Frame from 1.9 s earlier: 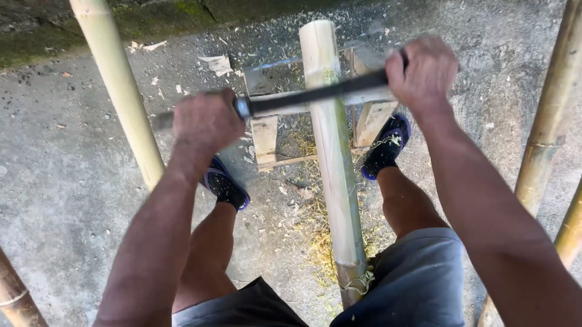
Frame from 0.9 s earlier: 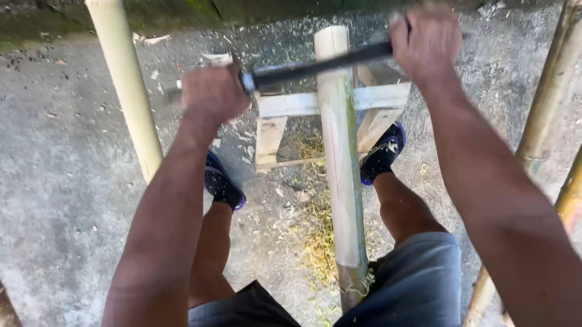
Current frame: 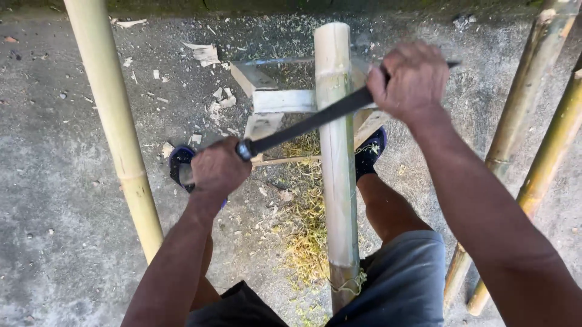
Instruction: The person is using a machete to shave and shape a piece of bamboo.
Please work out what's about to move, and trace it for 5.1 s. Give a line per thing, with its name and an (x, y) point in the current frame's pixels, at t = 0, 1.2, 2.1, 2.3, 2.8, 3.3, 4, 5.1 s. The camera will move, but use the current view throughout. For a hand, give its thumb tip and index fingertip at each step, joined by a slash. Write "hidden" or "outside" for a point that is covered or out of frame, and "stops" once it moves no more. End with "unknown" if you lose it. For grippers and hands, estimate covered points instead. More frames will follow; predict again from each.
machete with dark blade: (311, 123) (296, 133) (293, 95) (293, 116) (288, 92) (287, 124) (294, 133) (289, 130)
left hand: (242, 147)/(239, 149) (226, 138)/(217, 141) (222, 116)/(218, 118) (222, 117)/(216, 121) (225, 107)/(214, 115) (222, 129)/(211, 135) (226, 144)/(221, 147) (227, 163)/(221, 157)
right hand: (381, 58)/(393, 74) (383, 74)/(386, 82) (381, 54)/(386, 67) (384, 68)/(388, 81) (379, 53)/(383, 64) (377, 69)/(381, 88) (377, 78)/(383, 87) (358, 72)/(371, 78)

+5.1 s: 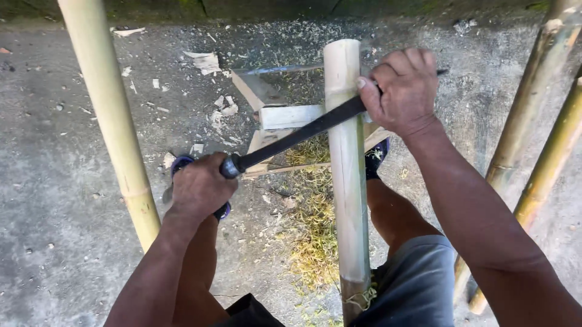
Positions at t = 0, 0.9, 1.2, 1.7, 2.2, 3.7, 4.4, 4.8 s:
machete with dark blade: (296, 136) (307, 82) (308, 93) (304, 125) (225, 167) (288, 262) (291, 215) (296, 205)
short, partly shaved bamboo pole: (349, 182) (349, 182) (349, 182) (349, 182) (349, 182) (349, 182) (340, 192) (333, 190)
left hand: (233, 170)/(225, 163) (258, 101)/(244, 102) (257, 119)/(245, 117) (259, 154)/(240, 158) (245, 222)/(250, 229) (304, 299)/(301, 304) (305, 265)/(304, 269) (303, 254)/(303, 264)
right hand: (369, 76)/(381, 82) (385, 50)/(398, 38) (387, 67)/(395, 58) (374, 83)/(382, 71) (324, 91)/(334, 53) (399, 277)/(405, 266) (341, 295)/(345, 263) (321, 279)/(354, 247)

